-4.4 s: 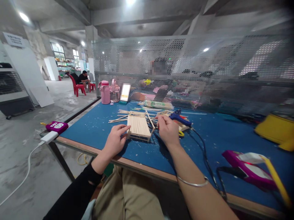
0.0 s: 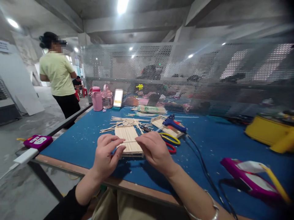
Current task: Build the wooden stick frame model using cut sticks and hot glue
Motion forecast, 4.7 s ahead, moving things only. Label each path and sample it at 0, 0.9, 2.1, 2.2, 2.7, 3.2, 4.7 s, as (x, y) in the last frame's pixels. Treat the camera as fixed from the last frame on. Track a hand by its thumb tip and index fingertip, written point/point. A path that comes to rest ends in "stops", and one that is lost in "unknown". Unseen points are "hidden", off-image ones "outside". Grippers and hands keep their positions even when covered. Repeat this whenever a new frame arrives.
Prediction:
left hand: (122, 145)/(124, 141) (114, 140)/(119, 139) (118, 144)/(119, 144) stops
right hand: (139, 142)/(134, 141) (142, 140)/(140, 141) (148, 147)/(146, 145) (147, 147)/(146, 146) (145, 146)/(145, 146) (144, 145)/(145, 147) (145, 147)/(145, 147)

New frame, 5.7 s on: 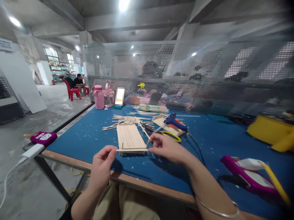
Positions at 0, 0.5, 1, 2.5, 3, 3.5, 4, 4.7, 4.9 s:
wooden stick frame model: (131, 138) (124, 132) (120, 131) stops
thin wooden stick: (132, 150) (130, 149) (139, 158) (144, 132) (137, 133) (137, 137) stops
scissors with red and yellow handles: (164, 135) (164, 135) (164, 135) (172, 132) (155, 138) (150, 145) stops
left hand: (115, 148)/(117, 150) (116, 149)/(118, 151) (129, 160)/(133, 158) (142, 132)/(144, 138) (136, 134)/(139, 134) (137, 137)/(141, 141) (137, 138)/(140, 137) (137, 140)/(141, 139) (137, 140)/(141, 139)
right hand: (149, 147)/(151, 144) (135, 143)/(136, 143) (140, 153)/(141, 163) (164, 135)/(162, 126) (146, 141)/(147, 130) (141, 152)/(143, 137) (140, 154)/(142, 137) (147, 151)/(143, 140) (150, 151)/(142, 141)

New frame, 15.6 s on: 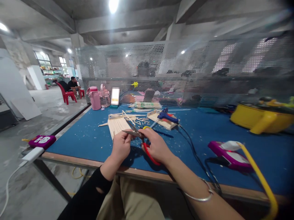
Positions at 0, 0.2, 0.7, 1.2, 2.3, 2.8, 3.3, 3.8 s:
thin wooden stick: (131, 134) (131, 135) (132, 135) (133, 133) (134, 130) stops
scissors with red and yellow handles: (143, 141) (143, 141) (144, 141) (144, 140) (147, 135) (149, 133) (148, 135) (145, 137)
left hand: (131, 133)/(135, 133) (131, 134)/(135, 133) (132, 134)/(137, 134) (132, 133)/(135, 138) (132, 130)/(135, 131) (132, 130)/(135, 130) (133, 131)/(134, 139) (132, 130)/(136, 133)
right hand: (144, 144)/(136, 132) (143, 144)/(136, 133) (143, 145)/(136, 134) (145, 143)/(136, 135) (146, 137)/(140, 130) (144, 135)/(146, 132) (144, 138)/(143, 139) (145, 142)/(142, 141)

